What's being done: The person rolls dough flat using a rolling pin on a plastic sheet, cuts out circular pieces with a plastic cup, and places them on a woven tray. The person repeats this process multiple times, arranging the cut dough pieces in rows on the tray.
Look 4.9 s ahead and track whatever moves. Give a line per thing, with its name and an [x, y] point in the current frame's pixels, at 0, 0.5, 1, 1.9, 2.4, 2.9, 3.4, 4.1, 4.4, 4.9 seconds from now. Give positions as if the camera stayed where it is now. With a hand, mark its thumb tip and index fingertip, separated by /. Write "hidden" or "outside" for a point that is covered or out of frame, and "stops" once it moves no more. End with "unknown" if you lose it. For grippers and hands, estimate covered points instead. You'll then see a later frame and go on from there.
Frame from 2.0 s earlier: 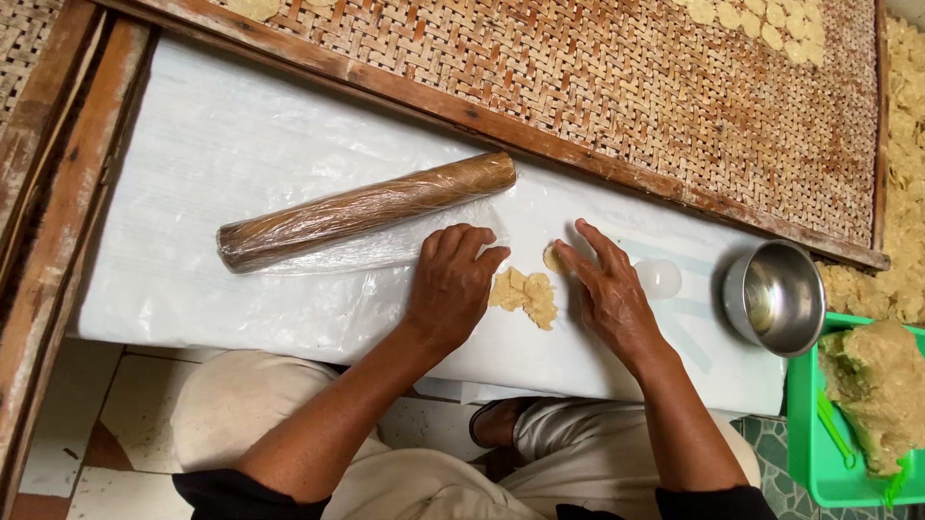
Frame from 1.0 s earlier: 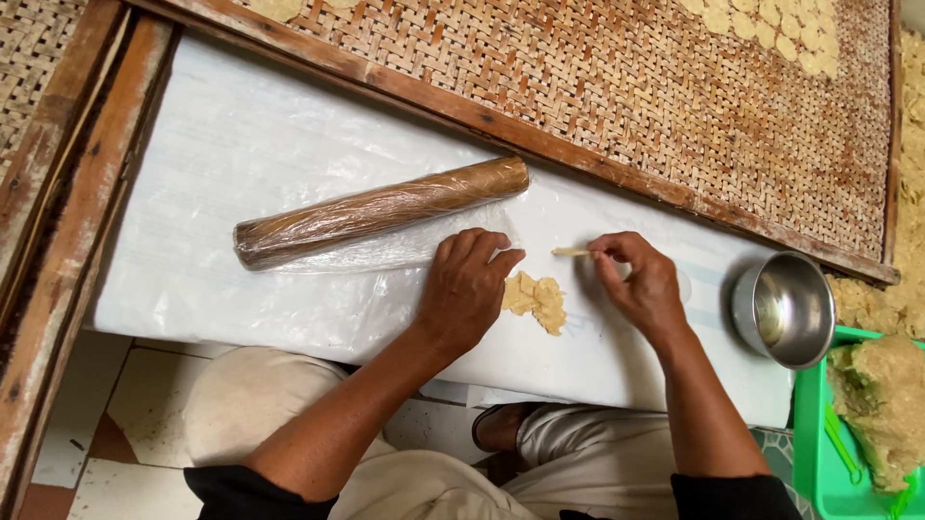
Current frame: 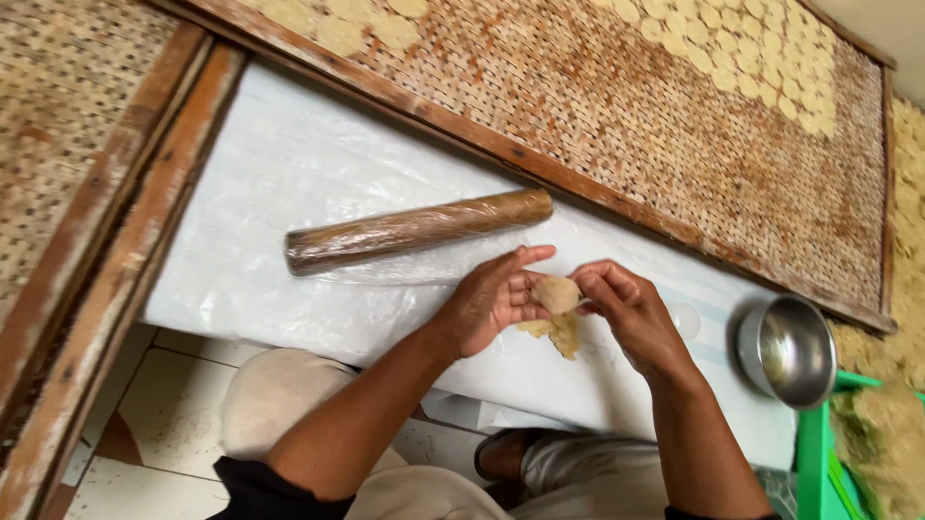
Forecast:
plastic-wrapped wooden rolling pin: [419, 231] [419, 231] [419, 231] [419, 231] [419, 231] [443, 225] [595, 291] [547, 307] [540, 288] [537, 339]
round dough disc: [556, 293] [523, 239] [440, 74] [392, 55] [404, 73] stops
left hand: [524, 245]/[550, 248] [486, 206]/[514, 199] [424, 192]/[457, 171] [423, 188]/[455, 171] [454, 187]/[464, 164] [444, 254]/[447, 203] [579, 274]/[608, 268] [557, 313]/[556, 257] [541, 255]/[546, 209] [530, 349]/[529, 296]
right hand: [584, 275]/[571, 274] [553, 241]/[556, 216] [472, 56]/[465, 46] [429, 49]/[418, 43] [477, 88]/[455, 57] [677, 306]/[664, 277] [657, 350]/[685, 265] [601, 310]/[600, 266] [594, 275]/[598, 236] [596, 350]/[622, 302]

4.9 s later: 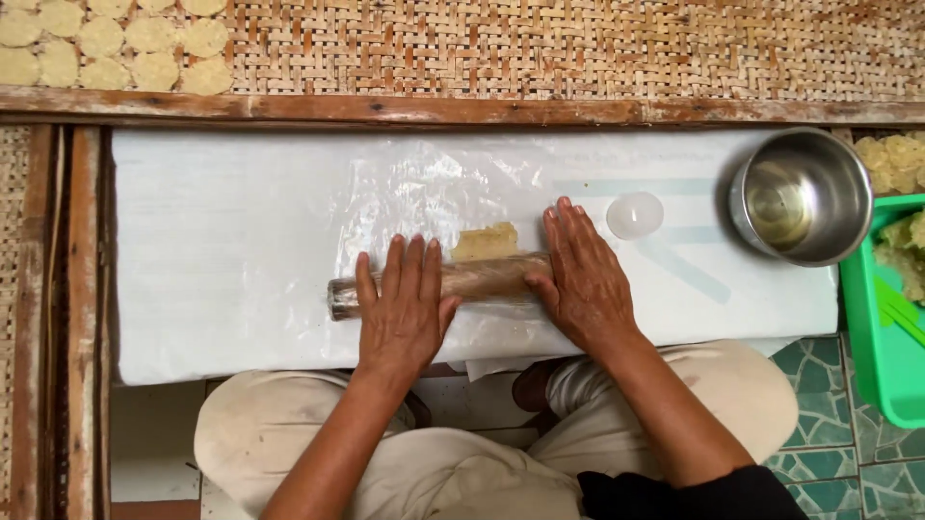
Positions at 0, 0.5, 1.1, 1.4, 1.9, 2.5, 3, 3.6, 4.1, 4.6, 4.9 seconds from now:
plastic-wrapped wooden rolling pin: [457, 283] [356, 246] [300, 270] [316, 267] [346, 267] [461, 256] [471, 240] [470, 263] [472, 207] [473, 249] [481, 264]
irregular piece of dough: [487, 244] [487, 244] [482, 284] [473, 296] [508, 262] stops
left hand: [459, 294]/[434, 242] [335, 306]/[305, 251] [292, 336]/[241, 279] [306, 329]/[261, 270] [327, 324]/[297, 264] [431, 277]/[449, 230] [461, 213]/[461, 167] [464, 263]/[445, 201] [464, 158]/[447, 99] [459, 275]/[452, 217] [469, 292]/[464, 235]
right hand: [523, 276]/[546, 211] [589, 207]/[574, 179] [478, 264]/[477, 253] [495, 293]/[484, 268] [543, 255]/[516, 231] [542, 286]/[538, 233] [529, 207]/[526, 164] [531, 248]/[535, 197] [521, 151]/[528, 101] [530, 275]/[528, 214] [531, 291]/[538, 234]

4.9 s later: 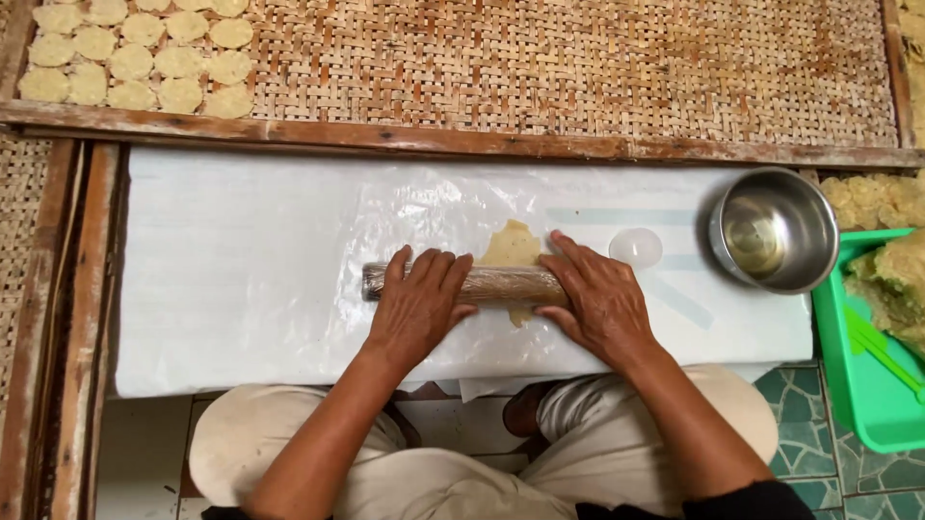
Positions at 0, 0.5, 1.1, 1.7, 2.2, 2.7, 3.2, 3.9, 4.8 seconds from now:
plastic-wrapped wooden rolling pin: [484, 285] [480, 257] [482, 220] [476, 255] [483, 257] [478, 283] [484, 281] [485, 202] [337, 245]
left hand: [473, 312]/[468, 256] [469, 248]/[470, 198] [466, 176]/[463, 125] [469, 252]/[444, 205] [463, 205]/[438, 152] [462, 255]/[445, 195] [452, 244]/[445, 204] [462, 151]/[452, 102] [310, 282]/[304, 234]
right hand: [534, 311]/[539, 255] [538, 232]/[528, 198] [528, 163]/[536, 120] [536, 236]/[550, 187] [522, 208]/[526, 161] [525, 250]/[534, 203] [531, 256]/[534, 207] [525, 149]/[535, 101] [641, 267]/[623, 228]

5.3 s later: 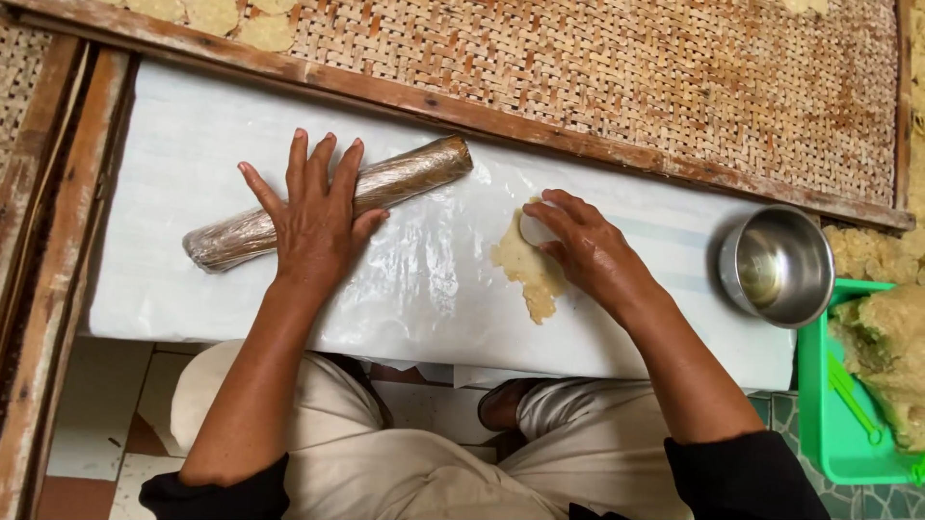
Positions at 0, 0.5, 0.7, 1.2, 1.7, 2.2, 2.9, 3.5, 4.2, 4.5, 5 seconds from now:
small translucent plastic cup: [539, 225] [523, 224] [522, 228] [528, 228] [528, 223] [530, 224] [619, 200] hidden hidden [653, 241] [653, 241]
irregular piece of dough: [526, 264] [526, 264] [526, 264] [526, 264] [526, 264] [526, 264] [526, 264] [526, 264] [543, 260] [541, 267] [548, 274]
left hand: [380, 215]/[357, 145] [382, 214]/[353, 143] [387, 217]/[355, 146] [393, 214]/[359, 146] [398, 211]/[358, 142] [401, 213]/[363, 146] [404, 216]/[370, 149] stops
right hand: [549, 248]/[530, 210] [530, 244]/[513, 206] [526, 247]/[515, 202] [517, 254]/[525, 193] [550, 242]/[511, 211] [547, 240]/[515, 206] [624, 224]/[612, 169] [585, 221]/[565, 192] [585, 210]/[586, 202] [592, 270]/[577, 258] [601, 266]/[582, 251]

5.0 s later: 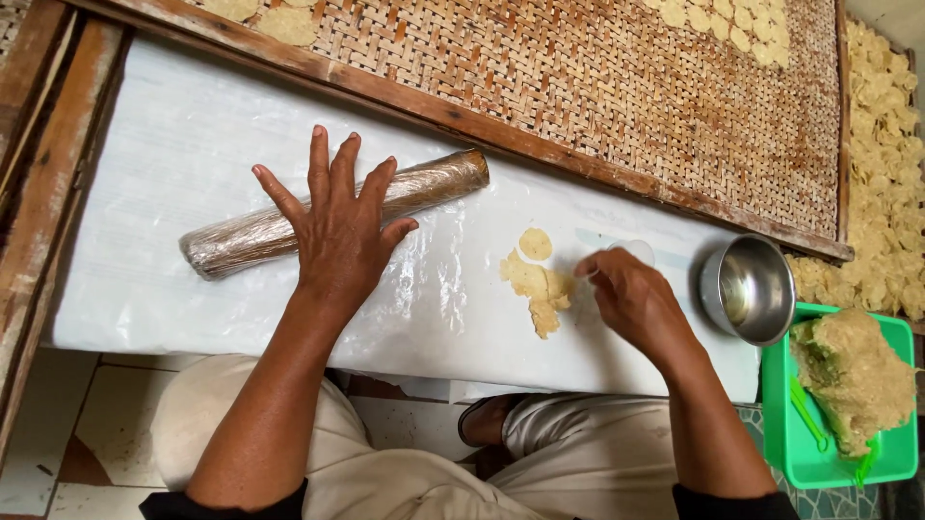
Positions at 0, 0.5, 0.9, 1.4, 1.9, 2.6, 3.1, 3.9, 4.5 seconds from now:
round dough disc: [536, 244] [531, 240] [538, 240] [561, 238] [572, 238] [525, 244] [544, 251] outside outside
left hand: [414, 228]/[392, 167] [398, 216]/[386, 162] [399, 214]/[380, 159] [402, 213]/[382, 157] [399, 184]/[412, 161] [455, 205]/[501, 201] [502, 212]/[536, 210] [472, 281]/[498, 244] [486, 313]/[490, 319]
right hand: [602, 288]/[584, 273] [518, 233]/[538, 227] [540, 239]/[546, 219] [579, 229]/[572, 211] [595, 217]/[587, 206] [563, 227]/[554, 210] [575, 246]/[571, 215] outside outside

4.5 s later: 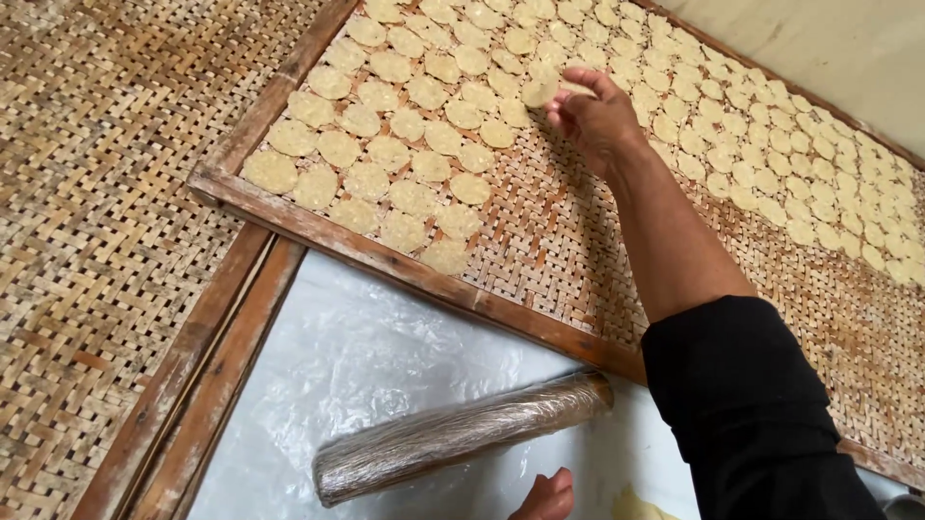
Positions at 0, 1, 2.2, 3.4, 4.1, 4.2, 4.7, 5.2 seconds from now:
plastic-wrapped wooden rolling pin: [465, 435] [465, 435] [439, 457] [641, 495] [627, 512] [629, 497] outside [631, 507]
round dough disc: [539, 92] [550, 117] hidden hidden hidden hidden hidden hidden
left hand: [558, 491]/[564, 501] [555, 483]/[576, 501] outside/[543, 474] [625, 447]/[640, 396] [611, 467]/[624, 414] [607, 432]/[626, 382] outside/[586, 451] [612, 443]/[615, 381]
right hand: [568, 94]/[567, 71] [547, 125]/[550, 98] [554, 446]/[522, 397] [714, 476]/[697, 423] [698, 479]/[692, 429] [698, 451]/[692, 399] [702, 517]/[692, 462] [696, 445]/[704, 390]

